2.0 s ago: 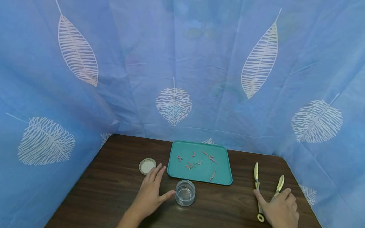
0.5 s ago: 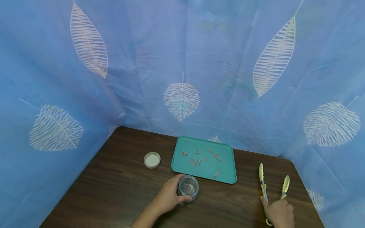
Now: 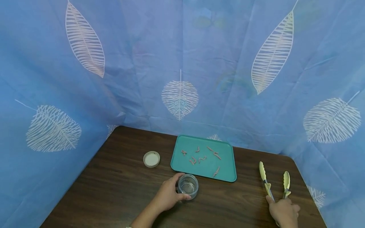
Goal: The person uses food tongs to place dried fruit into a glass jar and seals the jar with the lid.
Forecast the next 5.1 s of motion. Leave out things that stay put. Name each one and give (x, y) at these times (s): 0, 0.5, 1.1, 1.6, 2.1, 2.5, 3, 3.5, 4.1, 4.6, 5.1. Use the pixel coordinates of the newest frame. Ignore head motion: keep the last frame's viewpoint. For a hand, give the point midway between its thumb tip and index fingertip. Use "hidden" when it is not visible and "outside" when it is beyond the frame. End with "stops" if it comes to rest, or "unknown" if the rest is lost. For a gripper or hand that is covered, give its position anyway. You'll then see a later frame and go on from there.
yellow-tipped metal food tongs: (277, 188) (272, 184) (243, 176) (236, 174) (233, 172) (233, 172) (233, 173) (234, 174) (234, 175) (234, 178) (233, 181)
right hand: (282, 204) (276, 192) (252, 184) (244, 181) (242, 180) (241, 182) (242, 183) (243, 182) (245, 185) (243, 188) (242, 191)

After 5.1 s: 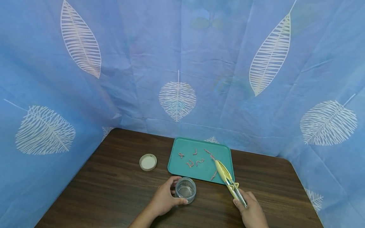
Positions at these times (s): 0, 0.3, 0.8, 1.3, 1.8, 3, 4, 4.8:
yellow-tipped metal food tongs: (231, 184) (231, 185) (224, 189) (219, 194) (213, 201) (216, 209) (227, 201) (237, 194)
pink dried fruit strip: (213, 158) (212, 158) (204, 162) (197, 167) (187, 174) (183, 191) stops
right hand: (240, 194) (240, 195) (233, 200) (229, 204) (225, 211) (228, 219) (235, 208) (246, 200)

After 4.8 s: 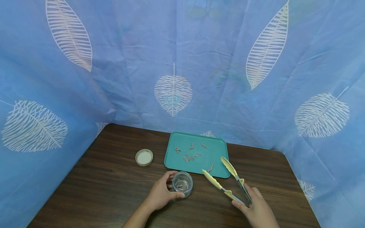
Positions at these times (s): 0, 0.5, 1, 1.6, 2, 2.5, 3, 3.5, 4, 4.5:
yellow-tipped metal food tongs: (233, 187) (230, 183) (226, 181) (225, 179) (224, 179) (225, 180) (224, 180) (224, 179) (221, 180) (217, 183)
pink dried fruit strip: (211, 167) (211, 167) (211, 167) (211, 167) (206, 162) (206, 161) (206, 161) (206, 161) (201, 159) (196, 163)
right hand: (242, 192) (239, 189) (235, 187) (234, 186) (233, 187) (234, 186) (234, 187) (234, 187) (231, 188) (226, 191)

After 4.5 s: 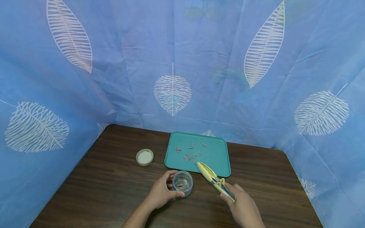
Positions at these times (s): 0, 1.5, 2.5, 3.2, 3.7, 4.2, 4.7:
yellow-tipped metal food tongs: (217, 182) (208, 190) (207, 194) (210, 194) (215, 187) (216, 181) (215, 178)
pink dried fruit strip: (196, 162) (185, 169) (182, 173) (183, 183) stops
right hand: (226, 189) (218, 198) (218, 202) (218, 199) (223, 192) (225, 186) (223, 183)

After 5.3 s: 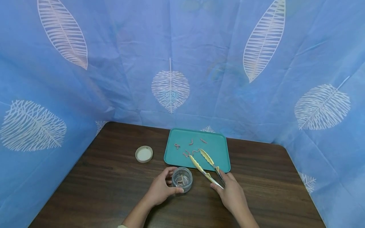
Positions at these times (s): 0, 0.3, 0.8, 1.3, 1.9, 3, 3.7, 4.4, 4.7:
yellow-tipped metal food tongs: (212, 172) (210, 171) (208, 169) (208, 168) (207, 168) (208, 172) (207, 175) (207, 179) (208, 183)
curved pink dried fruit strip: (196, 151) (196, 151) (196, 151) (196, 151) (194, 149) (194, 152) (193, 153) (192, 156) (192, 158)
right hand: (220, 177) (219, 177) (216, 175) (215, 174) (216, 175) (216, 179) (216, 182) (216, 187) (216, 191)

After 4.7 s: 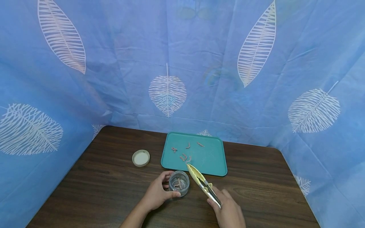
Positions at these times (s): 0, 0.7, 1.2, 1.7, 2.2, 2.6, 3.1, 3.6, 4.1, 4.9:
yellow-tipped metal food tongs: (205, 186) (204, 191) (204, 196) (203, 200) (202, 205) (203, 206) (205, 199) (213, 183) (215, 167) (215, 160)
curved pink dried fruit strip: (189, 161) (187, 164) (186, 166) (182, 172) (179, 176) (178, 181) hidden hidden hidden hidden
right hand: (213, 194) (215, 199) (215, 203) (212, 208) (209, 213) (210, 213) (215, 204) (222, 190) (224, 172) (223, 164)

